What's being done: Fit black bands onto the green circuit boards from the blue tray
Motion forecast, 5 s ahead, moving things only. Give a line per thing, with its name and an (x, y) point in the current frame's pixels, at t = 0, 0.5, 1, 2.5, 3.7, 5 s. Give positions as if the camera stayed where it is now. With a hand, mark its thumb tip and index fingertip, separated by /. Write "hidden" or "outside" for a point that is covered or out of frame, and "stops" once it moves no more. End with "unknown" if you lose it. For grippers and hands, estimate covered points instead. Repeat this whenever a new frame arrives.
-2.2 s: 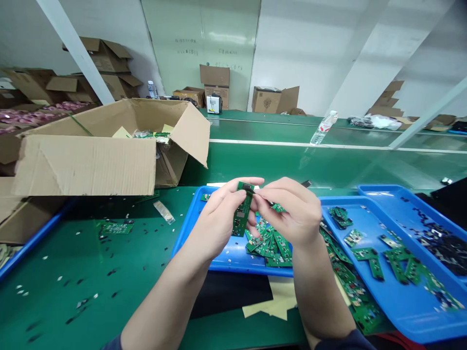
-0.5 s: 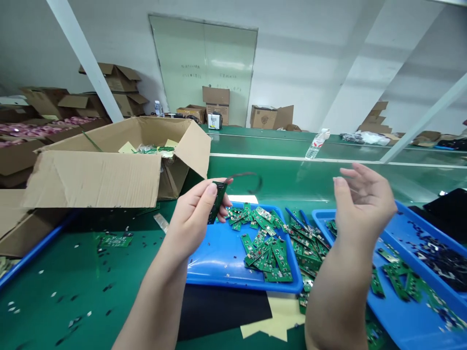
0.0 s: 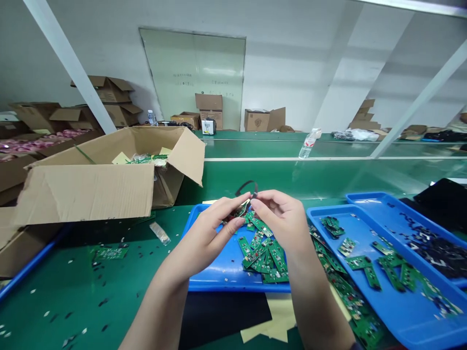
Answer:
green circuit board: (238, 209) (235, 209) (222, 201) (236, 217) (245, 222) (234, 213)
thin black band strip: (250, 183) (247, 179) (294, 243) (269, 250) (253, 202) (245, 193)
left hand: (243, 220)/(254, 194) (241, 212)/(244, 193) (228, 205)/(234, 188) (242, 232)/(247, 201) (250, 226)/(255, 200) (243, 224)/(246, 205)
right hand: (251, 202)/(248, 202) (246, 207)/(240, 201) (386, 316)/(343, 323) (237, 224)/(249, 247) (266, 197)/(254, 196) (253, 217)/(245, 217)

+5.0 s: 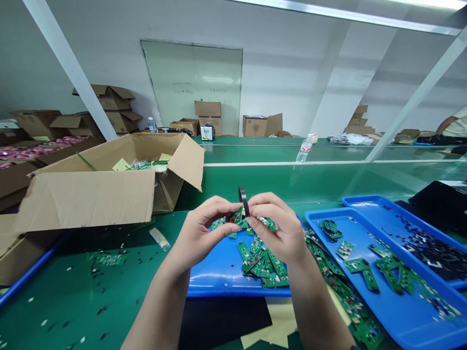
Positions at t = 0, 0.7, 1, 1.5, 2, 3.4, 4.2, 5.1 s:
green circuit board: (233, 217) (236, 212) (238, 213) (231, 206) (250, 213) hidden hidden hidden
green circuit board: hidden hidden hidden hidden hidden (237, 200) (246, 217) (219, 215)
thin black band strip: (244, 197) (267, 270) (286, 255) (255, 193) (245, 177) (247, 171) (248, 173) (228, 241)
left hand: (242, 227)/(245, 209) (231, 217)/(241, 207) (237, 222)/(245, 204) (235, 214)/(243, 213) (250, 213)/(253, 208) (243, 211)/(238, 191) (230, 221)/(241, 201) (237, 216)/(234, 217)
right hand: (252, 220)/(243, 220) (245, 218)/(250, 230) (245, 219)/(247, 230) (258, 199)/(253, 196) (262, 207)/(260, 175) (248, 200)/(259, 173) (253, 201)/(262, 175) (247, 220)/(235, 213)

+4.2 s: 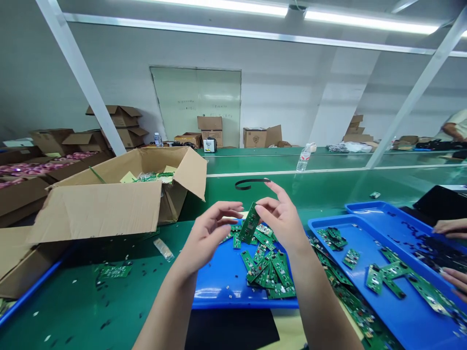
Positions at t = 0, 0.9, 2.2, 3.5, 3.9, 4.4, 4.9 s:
green circuit board: (250, 223) (223, 221) (229, 217) (242, 235) (236, 228) (237, 229) (239, 220)
thin black band strip: (250, 181) (232, 245) (242, 231) (246, 218) (254, 220) (245, 213) (254, 209)
left hand: (234, 225)/(244, 207) (241, 222)/(238, 223) (244, 221)/(247, 215) (248, 218)/(251, 236) (242, 209)/(241, 228) (240, 211)/(245, 225) (240, 216)/(249, 222)
right hand: (255, 206)/(263, 182) (250, 225)/(238, 218) (247, 212)/(246, 214) (252, 221)/(252, 227) (242, 225)/(245, 201) (251, 217)/(250, 221) (262, 209)/(267, 181)

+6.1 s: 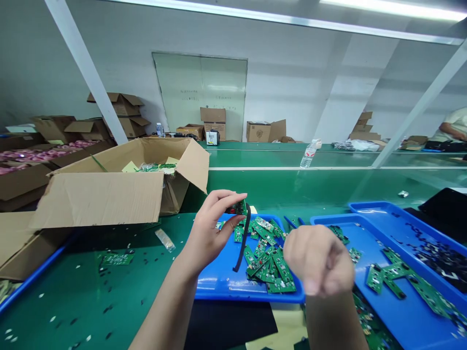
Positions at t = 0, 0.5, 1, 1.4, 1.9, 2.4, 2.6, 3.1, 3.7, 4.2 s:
green circuit board: (237, 208) (241, 209) (247, 220) (245, 213) (245, 209) (253, 217) (249, 221) (255, 217) (248, 217) (242, 212)
thin black band strip: (244, 241) (251, 254) (287, 260) (242, 233) (254, 235) (271, 239) (258, 207) (260, 193) (268, 208) (274, 232)
left hand: (239, 214)/(249, 197) (240, 215)/(254, 202) (251, 231)/(260, 208) (249, 222)/(252, 201) (249, 220)/(251, 196) (256, 227)/(263, 208) (252, 220)/(258, 204) (256, 231)/(262, 209) (253, 227)/(258, 208) (242, 218)/(254, 207)
right hand: (326, 291)/(304, 297) (253, 220)/(256, 224) (257, 226)/(259, 234) (250, 217)/(252, 211) (248, 214)/(248, 214) (257, 214)/(260, 217) (262, 209)/(262, 198) (263, 207)/(259, 212) (261, 232)/(250, 210) (257, 215)/(258, 229)

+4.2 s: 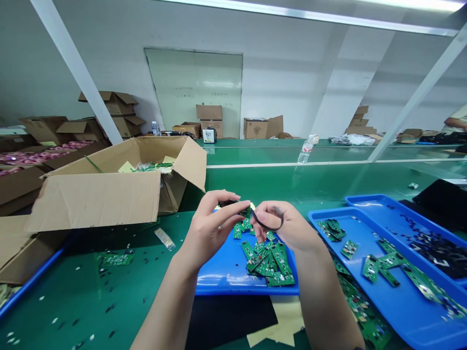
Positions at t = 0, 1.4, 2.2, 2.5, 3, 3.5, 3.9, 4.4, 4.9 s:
green circuit board: (239, 209) (254, 221) hidden hidden hidden hidden hidden hidden hidden
green circuit board: hidden hidden hidden (244, 213) (249, 207) (253, 210) (238, 225) (225, 210) (211, 207)
thin black band strip: (271, 227) (259, 177) (315, 185) (256, 177) (265, 171) (270, 171) (237, 196) (244, 207) (226, 216)
left hand: (239, 216)/(251, 204) (262, 211)/(262, 208) (252, 254)/(257, 245) (250, 221)/(247, 210) (249, 224)/(245, 200) (232, 216)/(248, 213) (253, 240)/(256, 224) (245, 213)/(238, 217) (231, 208)/(222, 217)
right hand: (254, 212)/(256, 226) (257, 206)/(259, 177) (310, 196)/(319, 184) (257, 202)/(261, 177) (261, 200)/(268, 172) (265, 199)/(273, 171) (251, 222)/(245, 192) (250, 218)/(236, 210) (240, 221)/(227, 194)

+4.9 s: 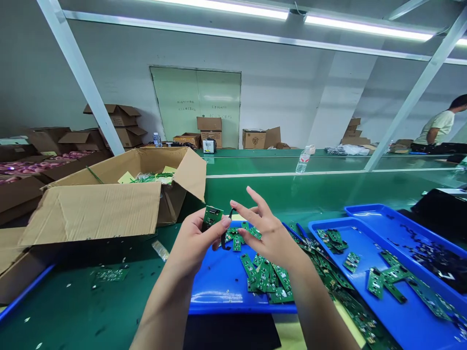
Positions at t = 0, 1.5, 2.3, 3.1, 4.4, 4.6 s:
green circuit board: (212, 219) (236, 233) (242, 227) (239, 234) (239, 220) (240, 220)
thin black band strip: (227, 227) (272, 205) (246, 221) (246, 216) (258, 207) (266, 204)
left hand: (233, 219)/(223, 228) (241, 220)/(250, 206) (244, 225)/(253, 239) (242, 219)/(245, 240) (244, 227)/(252, 204) (246, 226)/(254, 207)
right hand: (241, 233)/(229, 205) (276, 208)/(272, 205) (253, 229)/(251, 233) (253, 220)/(260, 204) (255, 219)/(253, 218) (258, 218)/(255, 225)

